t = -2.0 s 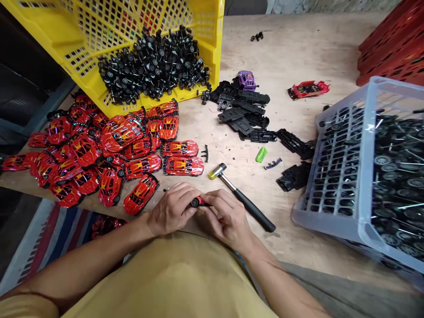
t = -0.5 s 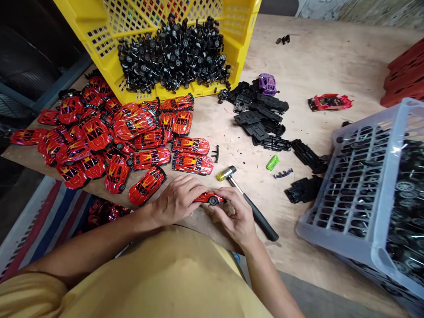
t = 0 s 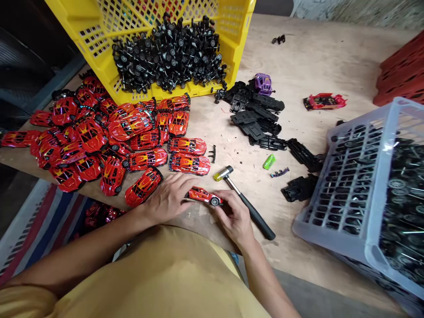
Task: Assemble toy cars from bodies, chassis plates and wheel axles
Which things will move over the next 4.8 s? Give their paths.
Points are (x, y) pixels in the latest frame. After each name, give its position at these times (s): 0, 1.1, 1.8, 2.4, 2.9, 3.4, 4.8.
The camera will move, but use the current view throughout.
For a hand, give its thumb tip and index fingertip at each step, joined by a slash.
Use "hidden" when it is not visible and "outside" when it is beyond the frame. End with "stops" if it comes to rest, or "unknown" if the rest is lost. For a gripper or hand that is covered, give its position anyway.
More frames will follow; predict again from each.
red toy car: (203, 196) (202, 195) (203, 199) (203, 196) (197, 197) (109, 142) (134, 138)
yellow-tipped mallet: (244, 201) (243, 212) (250, 209) (254, 209) (252, 202) stops
left hand: (193, 199)/(201, 183) (201, 198)/(192, 196) (196, 199)/(189, 197) (181, 197)/(187, 193) (171, 200)/(180, 196) (105, 157)/(96, 143) (191, 125)/(202, 130)
right hand: (214, 204)/(213, 196) (236, 220)/(229, 214) (248, 214)/(245, 219) (249, 206)/(255, 206) unknown

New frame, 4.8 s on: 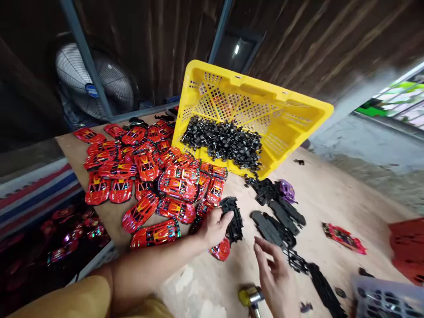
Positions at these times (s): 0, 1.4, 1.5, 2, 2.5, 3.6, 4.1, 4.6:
black chassis plate: (232, 219) (237, 220) (237, 223) (243, 228) (241, 229) hidden (256, 274) (250, 277)
wheel axle: hidden hidden hidden (258, 250) (260, 254) hidden (258, 303) (249, 304)
left hand: (234, 210)/(238, 214) (237, 219)/(234, 223) (241, 225)/(236, 228) (247, 233)/(238, 240) (248, 235)/(242, 234) unknown
right hand: (256, 243)/(254, 240) (249, 241)/(251, 236) (247, 244)/(246, 237) (256, 254)/(259, 249) (258, 256)/(261, 251) (279, 287)/(271, 262) outside outside

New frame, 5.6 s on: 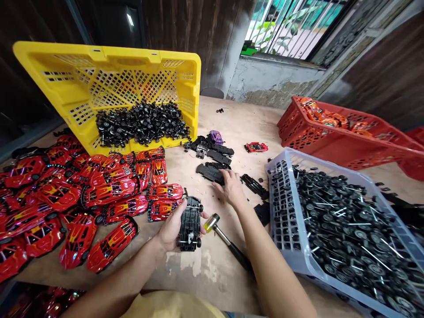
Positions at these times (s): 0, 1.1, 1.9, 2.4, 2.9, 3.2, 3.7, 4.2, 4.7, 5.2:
red car body shell: (256, 147) (243, 148) (224, 184) (201, 205) (197, 211) (194, 217) (197, 218) (200, 220) (203, 225) (199, 224)
black chassis plate: (191, 223) (190, 211) (183, 213) (196, 210) (190, 203) (191, 202) (195, 204) (198, 209) hidden hidden
wheel axle: (189, 241) (191, 225) (187, 228) hidden hidden hidden hidden hidden hidden hidden
black chassis plate: (211, 173) (211, 192) stops
left hand: (188, 199)/(205, 212) (183, 189)/(194, 191) (174, 191)/(191, 192) (194, 204)/(196, 189) (191, 201)/(193, 191) (192, 211)/(194, 200) (191, 211)/(196, 200) (199, 216)/(203, 210) (208, 225)/(211, 217) (208, 222)/(209, 219)
right hand: (213, 182)/(217, 174) (242, 144)/(245, 145) (220, 191)/(220, 180) (204, 214)/(202, 194) (193, 217)/(204, 190) (189, 222)/(196, 196) (198, 215)/(201, 206) (204, 216)/(205, 211) (219, 196)/(212, 216) (205, 198)/(204, 210)

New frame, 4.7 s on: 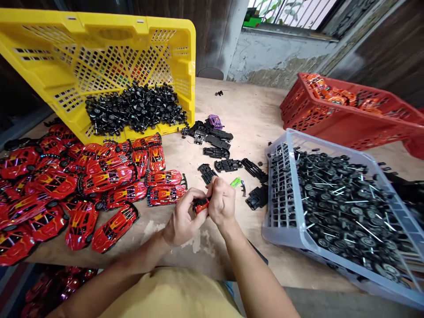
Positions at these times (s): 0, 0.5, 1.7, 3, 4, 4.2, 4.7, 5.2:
red car body shell: (201, 207) (197, 206) (190, 218) (183, 222) (177, 237) (173, 233) (176, 226) (175, 228)
left hand: (206, 206)/(208, 199) (206, 204)/(207, 200) (194, 222)/(194, 216) (189, 222)/(192, 217) (180, 218)/(184, 222) (180, 223)/(184, 219) (174, 226)/(176, 217) (172, 227)/(176, 224)
right hand: (216, 177)/(210, 197) (201, 180)/(202, 192) (196, 211)/(196, 209) (191, 196)/(194, 211) (192, 233)/(180, 203) (197, 237)/(185, 207) (184, 232)/(183, 217) (183, 231)/(181, 223)

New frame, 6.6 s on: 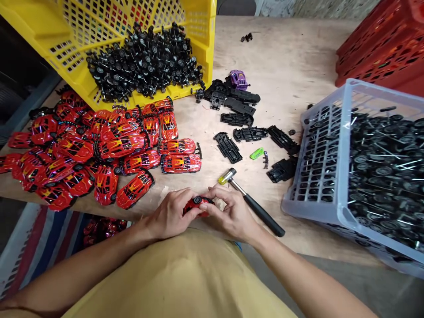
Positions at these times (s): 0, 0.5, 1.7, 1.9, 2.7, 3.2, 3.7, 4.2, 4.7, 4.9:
red car body shell: (198, 206) (189, 197) (187, 193) (186, 193) (189, 186) (189, 184) (189, 182) (184, 180) (211, 199) (196, 216)
black chassis plate: hidden (190, 189) hidden hidden hidden hidden hidden hidden hidden (202, 212)
left hand: (201, 206)/(200, 205) (183, 198)/(188, 188) (186, 199)/(189, 194) (185, 198)/(189, 194) (198, 198)/(192, 183) (195, 191)/(191, 194) (187, 190)/(190, 178) (188, 185)/(185, 169) (189, 186)/(187, 169) (185, 179)/(190, 196)
right hand: (200, 205)/(201, 203) (202, 206)/(201, 195) (194, 199)/(188, 191) (194, 198)/(189, 191) (173, 199)/(186, 177) (164, 173)/(181, 174) (177, 194)/(185, 178) (175, 185)/(181, 172) (195, 172)/(187, 185) (186, 185)/(185, 192)

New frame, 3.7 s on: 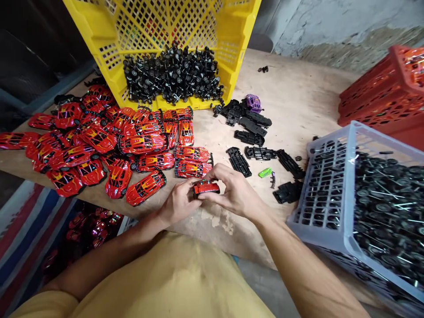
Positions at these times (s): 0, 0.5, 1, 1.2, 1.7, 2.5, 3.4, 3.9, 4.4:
yellow-tipped mallet: (256, 217) (256, 217) (256, 217) (256, 217) (259, 212) (242, 214) (238, 199) (249, 207) (258, 215)
red car body shell: (206, 188) (202, 186) (223, 209) (207, 223) (204, 197) (207, 196) (208, 198) (221, 197) (208, 211)
black chassis plate: hidden hidden hidden (213, 220) (204, 195) (208, 194) (208, 196) (218, 202) (208, 210)
left hand: (200, 196)/(205, 185) (203, 192)/(202, 176) (209, 192)/(203, 176) (203, 185)/(201, 202) (202, 192)/(199, 195) (208, 194)/(200, 196) (209, 196)/(199, 195) (223, 213)/(225, 204) (216, 215)/(201, 223)
right hand: (200, 198)/(206, 184) (197, 189)/(201, 178) (213, 180)/(200, 192) (203, 191)/(198, 198) (257, 211)/(254, 212) (253, 212)/(247, 215) (229, 200)/(230, 202) (225, 207)/(239, 201) (253, 218)/(243, 210)

